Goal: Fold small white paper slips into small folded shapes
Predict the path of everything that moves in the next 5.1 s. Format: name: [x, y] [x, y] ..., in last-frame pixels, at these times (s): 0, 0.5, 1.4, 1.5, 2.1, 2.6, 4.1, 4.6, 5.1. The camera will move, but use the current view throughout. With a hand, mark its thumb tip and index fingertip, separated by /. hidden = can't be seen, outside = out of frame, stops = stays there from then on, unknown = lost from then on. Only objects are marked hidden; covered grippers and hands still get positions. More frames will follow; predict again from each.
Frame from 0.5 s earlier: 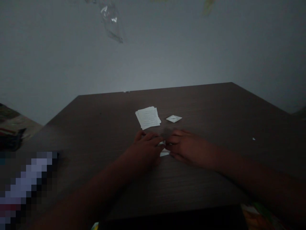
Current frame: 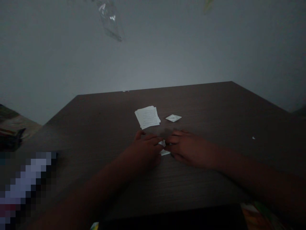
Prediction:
white paper slip with folded flaps: [164, 149] [164, 148] [163, 144] [162, 144] [160, 142] [159, 142] [166, 147] stops
left hand: [156, 154]/[160, 153] [157, 149]/[162, 151] [155, 143]/[157, 146] [155, 143]/[157, 145] [152, 144]/[157, 140] [150, 145]/[158, 140] [160, 153]/[165, 145] stops
right hand: [171, 153]/[167, 154] [168, 147]/[168, 153] [165, 141]/[165, 142] [166, 142]/[164, 146] [166, 149]/[160, 149] [167, 151]/[156, 146] [165, 144]/[167, 139] [167, 141]/[169, 135] [169, 138]/[171, 133]

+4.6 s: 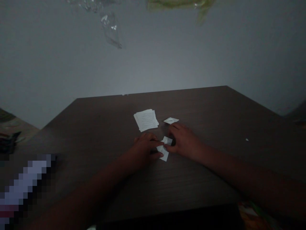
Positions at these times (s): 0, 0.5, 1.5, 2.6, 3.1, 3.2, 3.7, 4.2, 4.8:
left hand: [158, 155]/[163, 147] [157, 155]/[163, 145] [158, 154]/[162, 145] [159, 150]/[164, 146] [157, 147]/[161, 150] [157, 147]/[160, 151] [157, 147]/[159, 152] [160, 153]/[161, 152] [160, 154]/[166, 150]
right hand: [165, 143]/[167, 138] [167, 141]/[169, 136] [168, 139]/[171, 136] [167, 148]/[166, 150] [165, 150]/[163, 150] [165, 150]/[163, 151] [167, 154]/[167, 159] [171, 156]/[171, 160] [169, 152]/[167, 154]

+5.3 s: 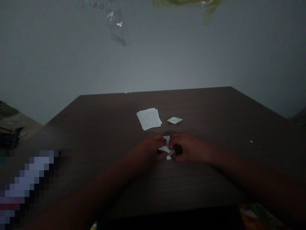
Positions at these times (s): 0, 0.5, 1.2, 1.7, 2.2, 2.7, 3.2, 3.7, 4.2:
white paper slip with folded flaps: [167, 148] [167, 148] [166, 148] [166, 150] [165, 146] [164, 141] [162, 143] stops
left hand: [164, 154]/[169, 150] [165, 154]/[168, 149] [162, 153]/[169, 138] [162, 156]/[170, 138] [161, 153]/[170, 131] [159, 145]/[166, 134] [151, 148]/[161, 146] [151, 155]/[160, 147] [147, 153]/[153, 149]
right hand: [173, 157]/[170, 154] [170, 151]/[170, 150] [168, 141]/[166, 141] [167, 143]/[166, 141] [164, 148]/[160, 131] [167, 145]/[162, 141] [166, 150]/[162, 149] [166, 155]/[161, 151] [168, 152]/[171, 153]

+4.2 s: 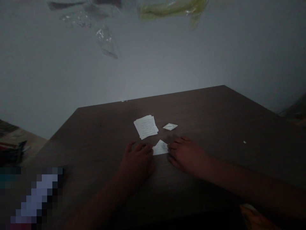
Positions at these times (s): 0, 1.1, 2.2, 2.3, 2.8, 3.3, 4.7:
left hand: [148, 160]/[153, 155] [157, 155]/[160, 151] [159, 154]/[163, 155] [158, 153]/[161, 155] [157, 152]/[159, 153] [156, 150]/[158, 152] [154, 151]/[158, 152]
right hand: [168, 157]/[170, 158] [169, 153]/[172, 150] [167, 153]/[166, 155] [167, 152]/[167, 155] [166, 145]/[167, 149] [164, 146]/[165, 149] [163, 166]/[156, 160]

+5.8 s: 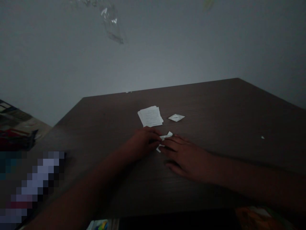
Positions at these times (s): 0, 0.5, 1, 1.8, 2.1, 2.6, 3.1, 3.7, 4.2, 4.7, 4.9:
white paper slip with folded flaps: [164, 140] [163, 140] [163, 140] [164, 149] [163, 149] [163, 149] [163, 149] [163, 149] [164, 148] [166, 148] [168, 147]
left hand: [157, 143]/[162, 143] [157, 143]/[161, 143] [157, 142]/[161, 143] [163, 146]/[166, 150] [163, 144]/[164, 148] [161, 148]/[158, 151] [159, 150]/[154, 152] [154, 150]/[160, 149] [161, 150]/[158, 150] [159, 151]/[159, 153] [158, 150]/[160, 153]
right hand: [164, 165]/[156, 151] [164, 166]/[156, 154] [165, 162]/[157, 157] [165, 149]/[165, 153] [163, 150]/[162, 152] [162, 149]/[162, 152] [162, 148]/[164, 150] [161, 148]/[163, 150] [163, 149]/[164, 150] [165, 148]/[167, 147] [169, 148]/[171, 146]

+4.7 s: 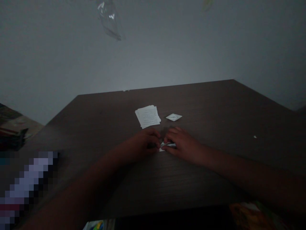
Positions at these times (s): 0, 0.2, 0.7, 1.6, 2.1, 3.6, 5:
white paper slip with folded flaps: [163, 147] [165, 146] [167, 146] [163, 139] [164, 139] [165, 139] [165, 144]
left hand: [156, 150]/[157, 152] [156, 150]/[157, 152] [156, 151]/[165, 152] [156, 148]/[162, 147] [157, 148]/[163, 146] [159, 148]/[164, 143] [161, 148]/[167, 140]
right hand: [162, 147]/[164, 146] [166, 147]/[169, 145] [170, 141]/[173, 143] [168, 149]/[164, 147] [175, 136]/[176, 140] [169, 137]/[170, 133] [168, 139]/[167, 143]

